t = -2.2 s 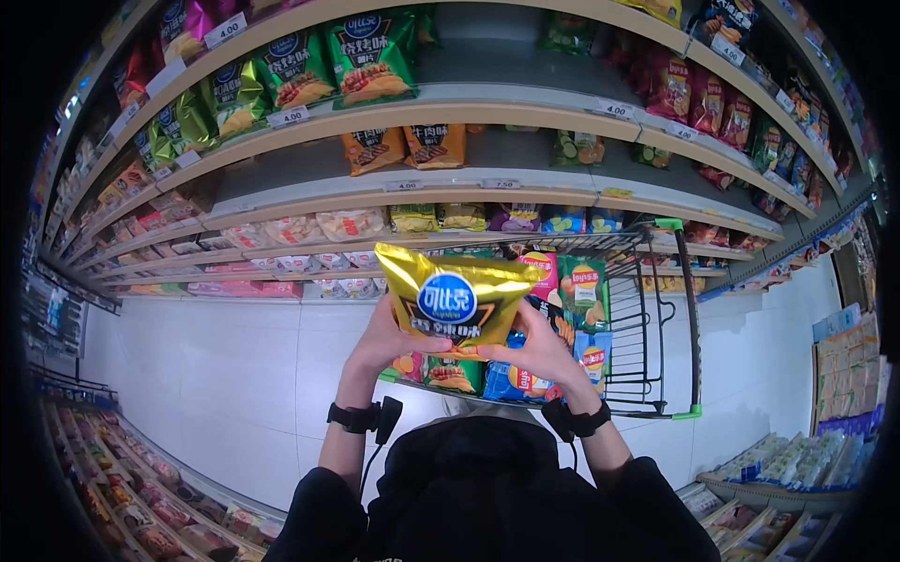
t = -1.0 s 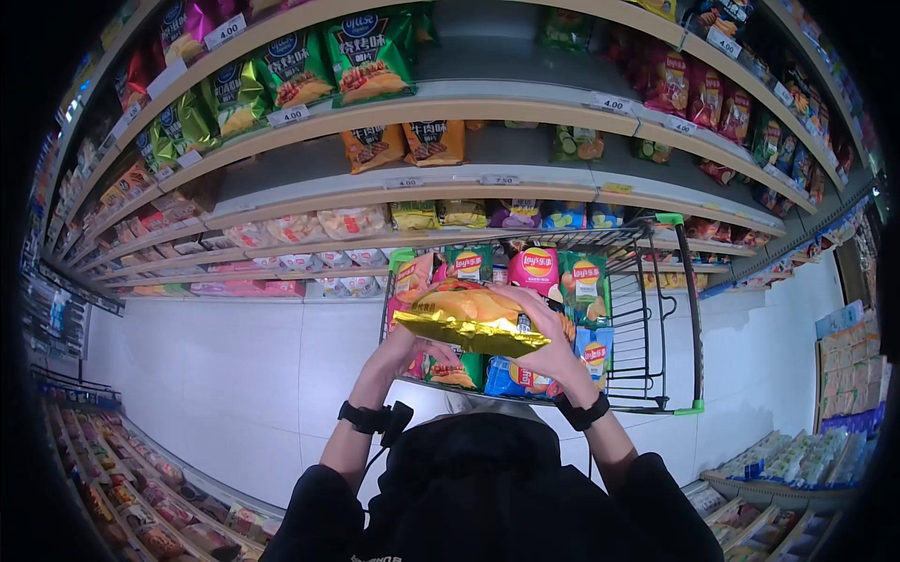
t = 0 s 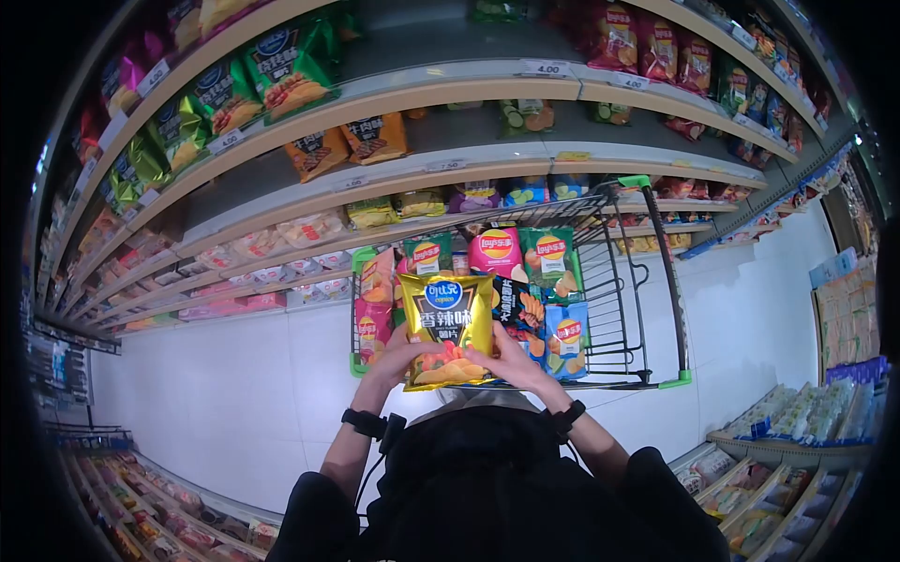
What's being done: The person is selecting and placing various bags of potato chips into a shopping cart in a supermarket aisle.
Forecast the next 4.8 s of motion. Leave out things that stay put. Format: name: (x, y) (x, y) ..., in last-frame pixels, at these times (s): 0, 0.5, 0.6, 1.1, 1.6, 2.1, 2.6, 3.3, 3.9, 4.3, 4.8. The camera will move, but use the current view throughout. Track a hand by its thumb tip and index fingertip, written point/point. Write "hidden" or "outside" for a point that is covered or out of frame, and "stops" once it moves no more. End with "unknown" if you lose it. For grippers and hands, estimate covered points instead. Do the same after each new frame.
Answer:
yellow Copico chip bag: (447, 329) (522, 301) (531, 289) (534, 264) (529, 269) (531, 266) (528, 269) (527, 275) (533, 270) (534, 263) (532, 257)
left hand: (443, 347)/(438, 321) (543, 325)/(515, 299) (549, 307)/(521, 277) (545, 292)/(552, 262) (550, 304)/(550, 277) (545, 285)/(543, 274) (538, 285)/(548, 235) (536, 283)/(544, 222) (548, 271)/(550, 239) (547, 285)/(549, 261) (543, 305)/(541, 295)
right hand: (468, 354)/(477, 326) (550, 313)/(560, 290) (559, 295)/(568, 274) (563, 272)/(579, 232) (549, 251)/(551, 223) (565, 249)/(573, 229) (567, 283)/(572, 247) (567, 283)/(555, 224) (559, 268)/(553, 241) (563, 273)/(567, 248) (566, 295)/(571, 273)

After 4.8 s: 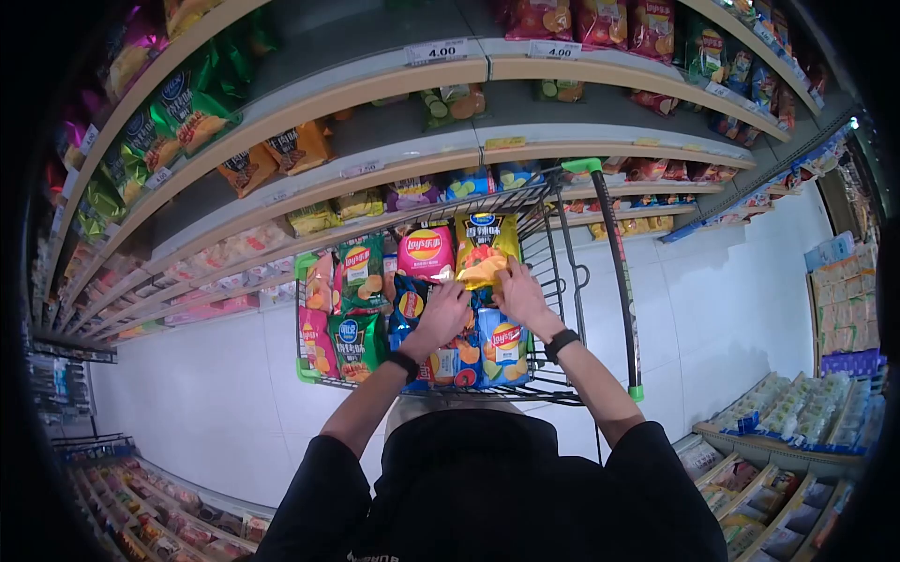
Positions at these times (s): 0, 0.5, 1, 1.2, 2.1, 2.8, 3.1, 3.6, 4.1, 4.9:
wire shopping cart with green corners: (464, 295) (464, 295) (455, 298) (455, 300) (455, 300) (458, 302) (455, 305) (430, 314) (398, 325) (360, 331)
left hand: (468, 311)/(466, 300) (405, 348)/(386, 320) (392, 352)/(385, 344) (391, 352)/(386, 349) (392, 353)/(386, 352) (392, 353)/(387, 353) (386, 360)/(380, 358) (354, 381)/(348, 375) (328, 405)/(320, 390) (293, 382)/(288, 383)
right hand: (497, 299)/(503, 275) (591, 274)/(605, 247) (615, 297)/(634, 267) (613, 297)/(633, 266) (613, 299)/(634, 265) (618, 299)/(633, 262) (615, 310)/(630, 272) (583, 324)/(601, 286) (542, 326)/(554, 293) (476, 327)/(484, 299)

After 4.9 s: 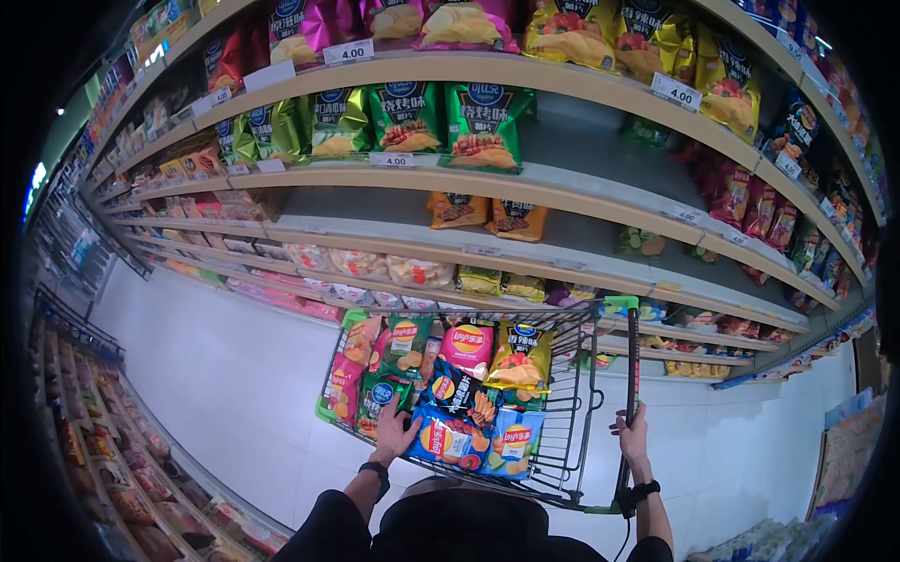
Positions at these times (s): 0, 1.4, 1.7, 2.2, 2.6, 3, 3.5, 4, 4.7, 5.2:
green Copico chip bag: (405, 117) (405, 117) (405, 117) (405, 117) (405, 117) (405, 117) (405, 117) (405, 117) (409, 117) (376, 130)
wire shopping cart with green corners: (477, 396) (459, 379) (455, 377) (434, 373) stops
left hand: (421, 422)/(409, 420) (364, 393)/(365, 386) (360, 394)/(361, 387) (348, 378)/(350, 373) (332, 221)/(341, 215) (368, 136)/(366, 126) (441, 127)/(428, 113) (312, 137)/(307, 135) (400, 133)/(376, 128) (356, 133)/(366, 138)
right hand: (620, 421)/(633, 401) (594, 424)/(621, 404) (589, 426)/(614, 407) (561, 361)/(576, 334) (446, 227)/(458, 200) (478, 152)/(511, 130) (500, 124)/(531, 118) (388, 143)/(409, 115) (400, 129)/(436, 129) (382, 148)/(414, 125)

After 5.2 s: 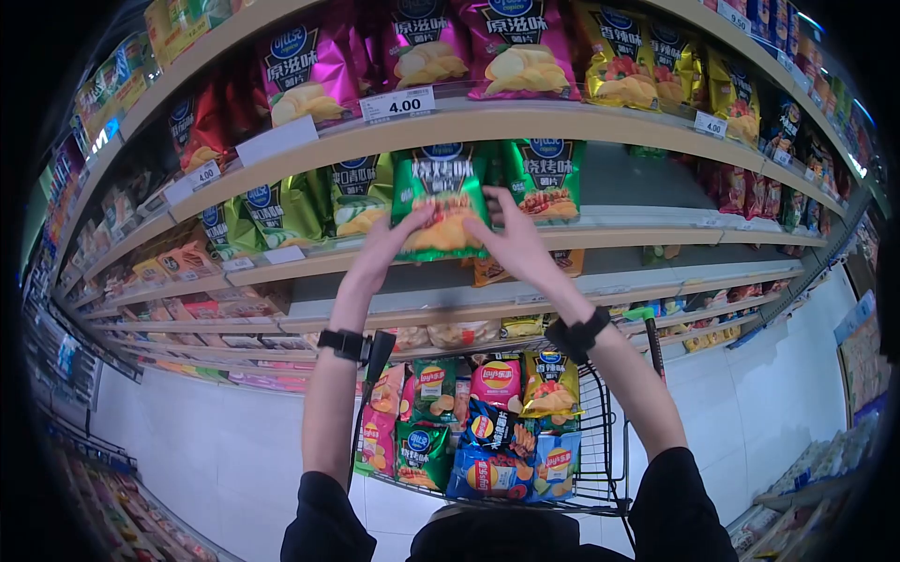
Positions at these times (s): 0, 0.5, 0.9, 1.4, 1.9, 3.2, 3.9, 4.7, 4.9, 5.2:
green Copico chip bag: (442, 202) (441, 410) (415, 443) (385, 442) (387, 438) (366, 437) (396, 461) (391, 461) (384, 475) (389, 478)
left hand: (427, 210)/(422, 211) (437, 448)/(423, 418) (412, 479)/(394, 444) (343, 467)/(342, 467) (362, 467)/(344, 443) (354, 446)/(368, 432) (343, 443)/(345, 439) (350, 454)/(348, 455) (375, 470)/(372, 470) (381, 472)/(378, 471)
right hand: (466, 225)/(484, 191) (468, 364)/(477, 330) (397, 394)/(402, 392) (395, 385)/(399, 387) (399, 409)/(406, 407) (422, 439)/(425, 442) (453, 434)/(456, 439) (445, 470)/(450, 442) (414, 504)/(416, 451) (399, 502)/(407, 453)

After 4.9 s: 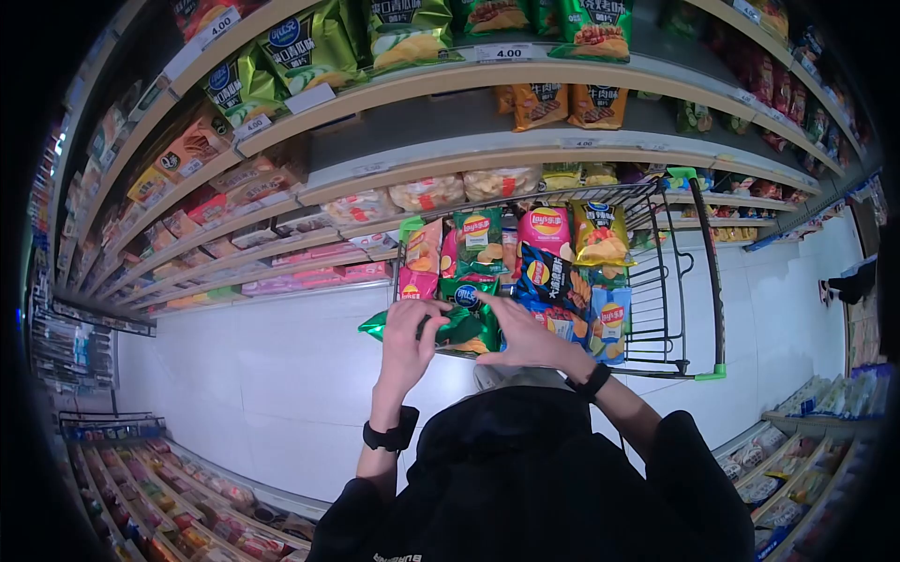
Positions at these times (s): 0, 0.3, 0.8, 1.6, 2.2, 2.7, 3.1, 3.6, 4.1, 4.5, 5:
green Copico chip bag: (447, 326) (453, 329) (476, 305) (537, 297) (605, 297) (613, 296) (615, 309) (614, 310) (622, 312) (612, 320) (608, 314)
left hand: (438, 318)/(436, 318) (447, 318)/(443, 317) (469, 324)/(446, 296) (535, 315)/(516, 296) (590, 294)/(580, 298) (600, 306)/(589, 309) (598, 328)/(583, 313) (590, 345)/(577, 338) (579, 354)/(574, 347) (586, 365)/(577, 350) (577, 360)/(569, 345)
right hand: (482, 362)/(480, 295) (463, 362)/(467, 301) (487, 312)/(495, 281) (546, 322)/(566, 295) (621, 303)/(637, 293) (627, 296)/(643, 287) (623, 319)/(637, 309) (621, 315)/(634, 313) (625, 281)/(628, 262) (588, 284)/(590, 281) (595, 271)/(596, 269)

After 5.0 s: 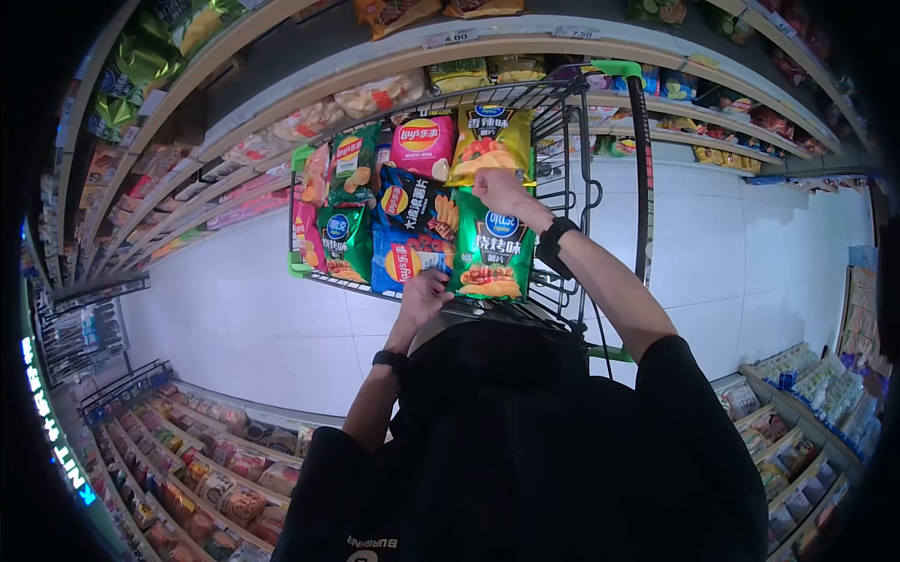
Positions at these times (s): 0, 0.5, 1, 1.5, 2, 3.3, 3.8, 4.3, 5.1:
left hand: (452, 297)/(445, 280) (442, 289)/(437, 277) (503, 221)/(501, 214) (479, 210)/(477, 207) (494, 219)/(492, 207) (473, 270)/(480, 235) (490, 290)/(486, 226) (490, 290)/(488, 234) (481, 289)/(478, 245)
right hand: (477, 192)/(480, 190) (513, 210)/(506, 203) (521, 219)/(514, 208) (502, 225)/(533, 179) (492, 288)/(516, 251) (502, 277)/(486, 229) (510, 282)/(492, 245) (503, 286)/(500, 231) (482, 228)/(494, 212)

